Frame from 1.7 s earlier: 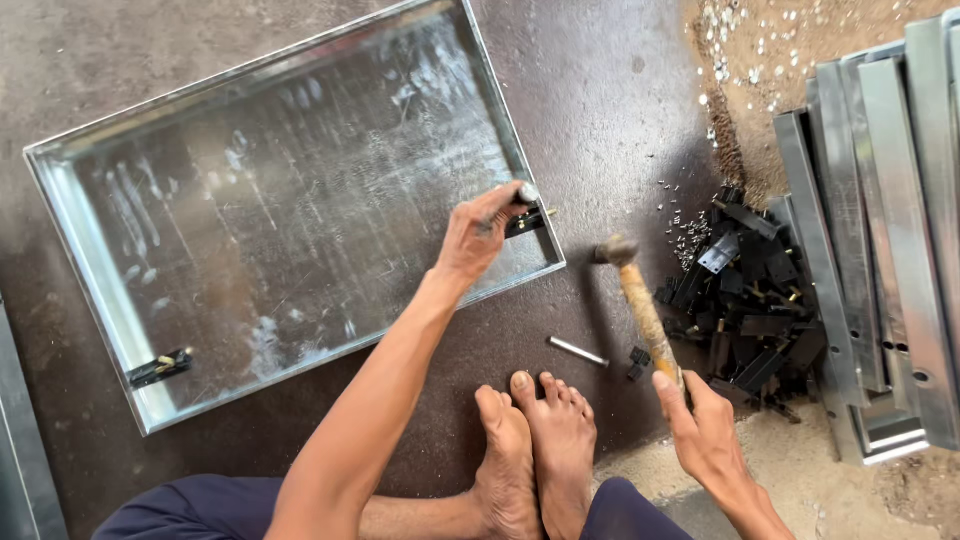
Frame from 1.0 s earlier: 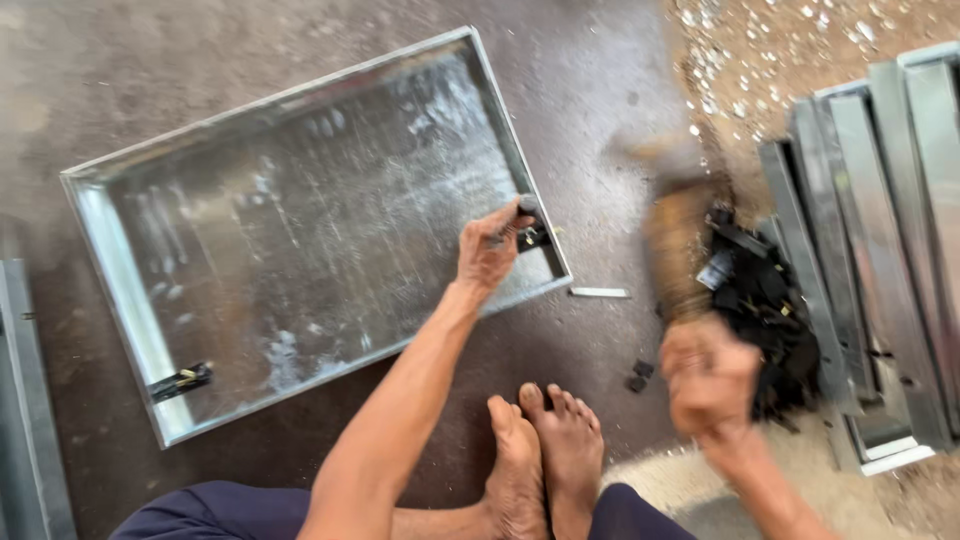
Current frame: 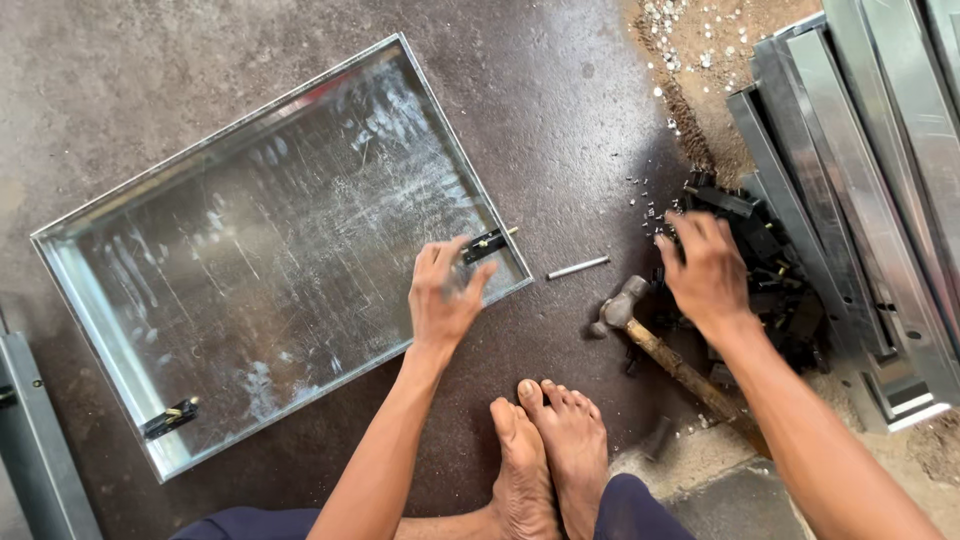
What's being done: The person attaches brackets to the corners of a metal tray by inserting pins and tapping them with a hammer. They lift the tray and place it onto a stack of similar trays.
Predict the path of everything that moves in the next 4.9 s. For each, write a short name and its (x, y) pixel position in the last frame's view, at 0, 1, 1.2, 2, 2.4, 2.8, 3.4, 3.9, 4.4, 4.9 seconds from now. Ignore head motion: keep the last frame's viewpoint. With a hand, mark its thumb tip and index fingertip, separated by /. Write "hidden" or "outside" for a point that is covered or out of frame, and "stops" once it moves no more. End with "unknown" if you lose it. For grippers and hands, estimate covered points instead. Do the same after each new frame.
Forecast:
scratched metal tray with two latches: (282, 258) (315, 238) (309, 247) (265, 267) (283, 239) (298, 250) stops
wooden-handled hammer: (672, 363) (672, 363) (672, 363) (672, 363) (600, 309) (676, 354) (578, 293) (585, 280) (578, 290) (596, 277)
left hand: (492, 268)/(466, 246) (496, 304)/(466, 305) (492, 304)/(461, 302) (471, 301)/(447, 297) (477, 290)/(463, 288) (488, 301)/(478, 296) (494, 304)/(485, 301) stops
right hand: (668, 243)/(672, 224) (614, 241)/(614, 232) (570, 221)/(571, 211) (518, 304)/(522, 284) (579, 296)/(588, 268) (676, 384)/(702, 371) (593, 360)/(603, 362) (594, 347)/(606, 371) (597, 351)/(609, 377) (598, 346)/(610, 365)

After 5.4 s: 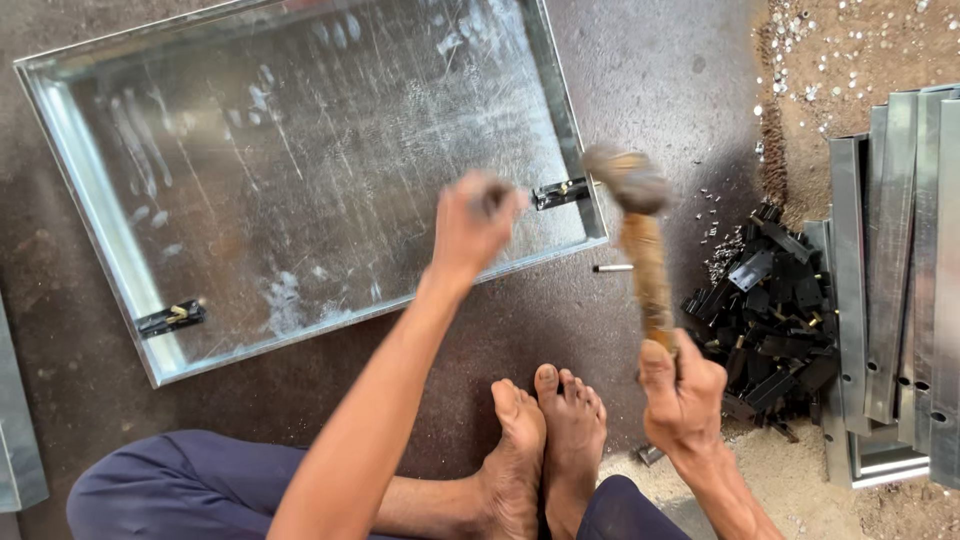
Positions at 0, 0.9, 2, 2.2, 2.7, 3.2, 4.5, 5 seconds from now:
scratched metal tray with two latches: (312, 172) (324, 178) (321, 171) (325, 162) (333, 170) (340, 179) outside outside
wooden-handled hammer: (646, 267) (609, 274) (780, 281) (657, 252) (728, 232) (688, 270) (559, 351) (559, 351)
left hand: (524, 198)/(513, 199) (544, 193)/(512, 172) (533, 176)/(516, 173) (540, 182)/(521, 159) (543, 184)/(520, 159) (553, 187)/(523, 165) outside outside
right hand: (650, 348)/(644, 365) (628, 352)/(619, 359) (676, 317)/(661, 319) (659, 347)/(650, 344) (713, 350)/(685, 352) (681, 333)/(682, 345) (381, 350)/(350, 332) (372, 396)/(365, 388)

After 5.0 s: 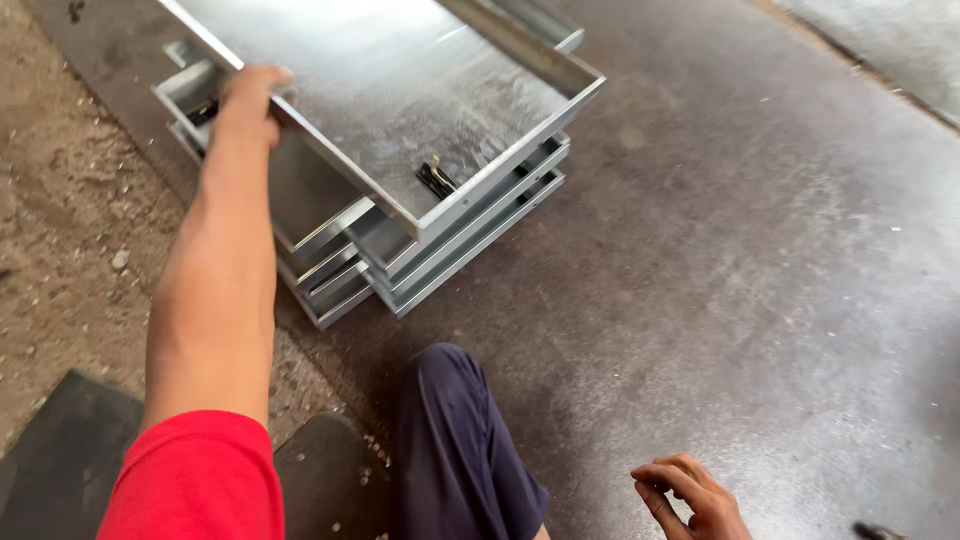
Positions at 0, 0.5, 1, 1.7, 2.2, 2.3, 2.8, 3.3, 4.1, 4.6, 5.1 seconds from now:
scratched metal tray with two latches: (398, 75) (422, 82) hidden hidden (497, 173) (497, 173) (497, 173) (497, 173) hidden hidden hidden
smooth galvanized metal tray: hidden hidden outside outside (701, 340) (701, 340) (701, 340) (701, 340) (701, 340) (684, 344) (721, 331)
left hand: (287, 64)/(284, 68) (510, 169)/(507, 146) outside (824, 436)/(826, 364) (607, 417)/(577, 406) (589, 517)/(536, 494) (579, 450)/(523, 441) (648, 435)/(661, 508) outside (689, 512)/(675, 495) (744, 485)/(763, 474)
right hand: (639, 481)/(635, 471) (729, 461)/(731, 450) outside outside (704, 524)/(702, 499) outside outside outside/(732, 528) outside outside outside

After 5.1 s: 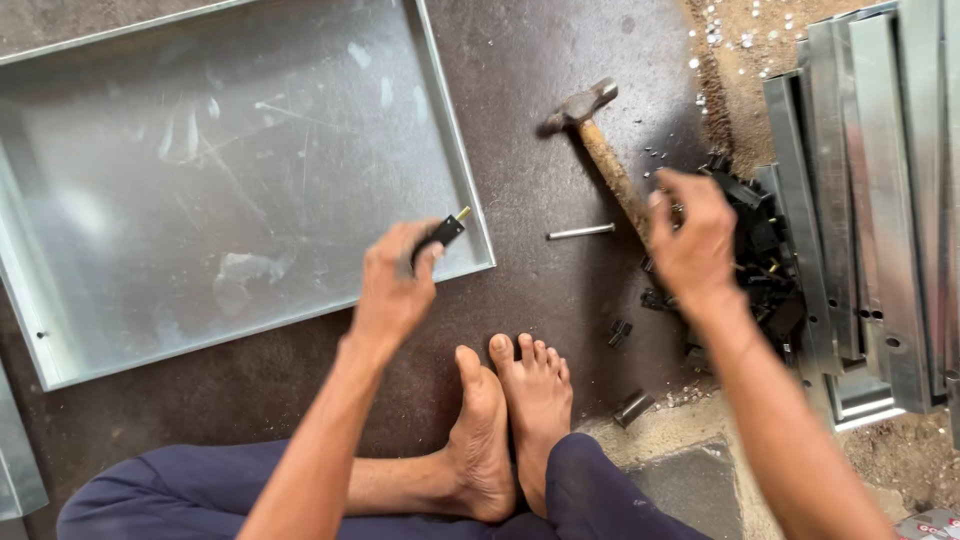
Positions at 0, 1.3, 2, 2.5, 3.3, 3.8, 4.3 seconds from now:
smooth galvanized metal tray: (240, 180) (253, 190) (242, 203) (255, 202) stops
wooden-handled hammer: (615, 177) (615, 177) (615, 177) (615, 177) (604, 189) (575, 267) (563, 265)
black latch bracket with brass pin: (442, 234) (458, 230) (469, 235) (461, 229) (478, 219) (486, 228) (487, 228)
left hand: (440, 246)/(441, 219) (444, 245)/(456, 233) (464, 242)/(471, 237) (459, 246)/(455, 231) (480, 238)/(474, 225) (479, 239)/(477, 235) (485, 236)/(476, 234)
right hand: (654, 196)/(660, 177) (504, 273)/(501, 257) (507, 280)/(503, 264) (502, 224)/(507, 210) (613, 239)/(644, 213) (604, 327)/(599, 350) (576, 318)/(587, 342)

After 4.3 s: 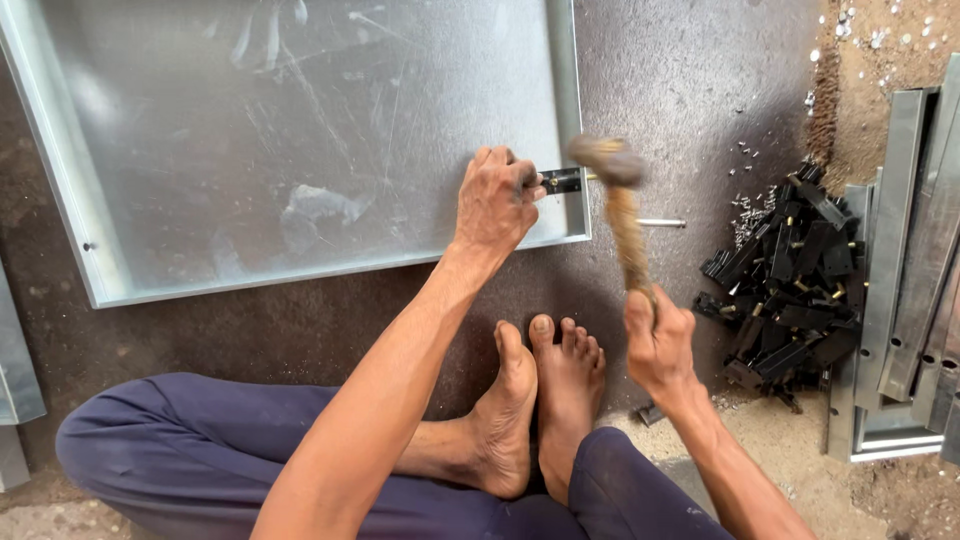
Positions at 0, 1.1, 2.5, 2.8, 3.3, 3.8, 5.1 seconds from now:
wooden-handled hammer: (627, 233) (749, 233) (736, 320) (689, 301) (685, 297) (641, 241) (737, 330)
thin steel punch rod: (657, 222) (573, 154) (717, 180) stops
short thick steel punch: (651, 413) (651, 413) (673, 338) (559, 118) (571, 159) (570, 165) (642, 333)
left hand: (542, 187)/(533, 184) (569, 160)/(581, 144) (668, 336)/(669, 320) (575, 152)/(583, 126) (563, 167)/(580, 148) (558, 152)/(574, 141) (534, 185)/(529, 168)
right hand: (630, 289)/(631, 313) (742, 315)/(715, 345) (730, 372)/(724, 407) (692, 364)/(685, 399) (695, 356)/(688, 395) (663, 302)/(657, 317) (744, 205)/(756, 201)

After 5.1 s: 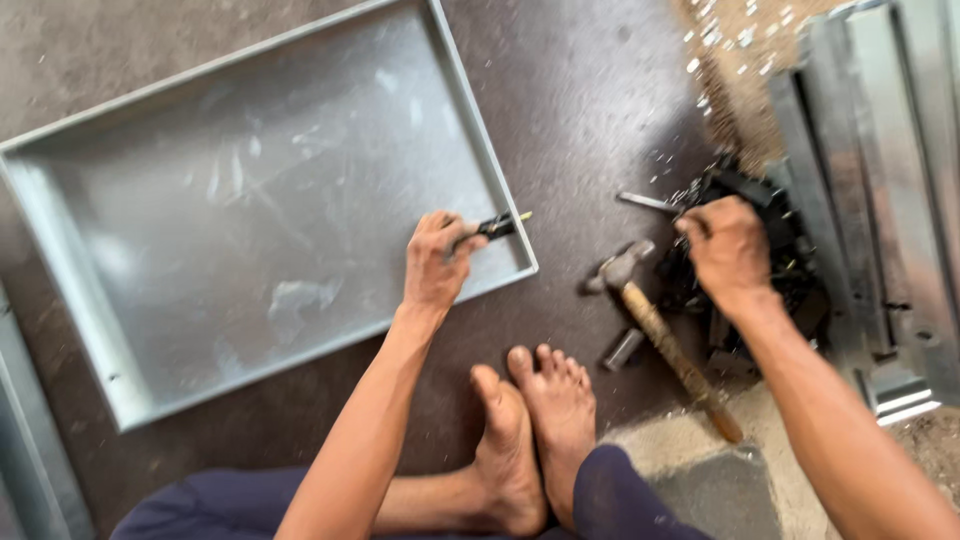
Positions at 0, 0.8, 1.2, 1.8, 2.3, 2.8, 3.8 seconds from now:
smooth galvanized metal tray: (270, 210) (267, 203) (267, 211) (284, 218) (284, 223) (287, 229) (290, 216)
wooden-handled hammer: (667, 345) (667, 345) (667, 345) (655, 305) (543, 272) (558, 267) (539, 260)
black latch bracket with brass pin: (497, 226) (497, 226) (494, 151) (494, 198) stops
left hand: (482, 240)/(474, 227) (461, 297)/(432, 291) (462, 251)/(438, 242) (469, 281)/(457, 275) (470, 279)/(460, 276) (473, 281)/(463, 274) (480, 194)/(465, 184)
right hand: (673, 217)/(684, 211) (609, 284)/(604, 278) (517, 244)/(521, 201) (664, 366)/(672, 349) (571, 329)/(586, 350) (577, 335)/(586, 360) (582, 317)/(586, 338)

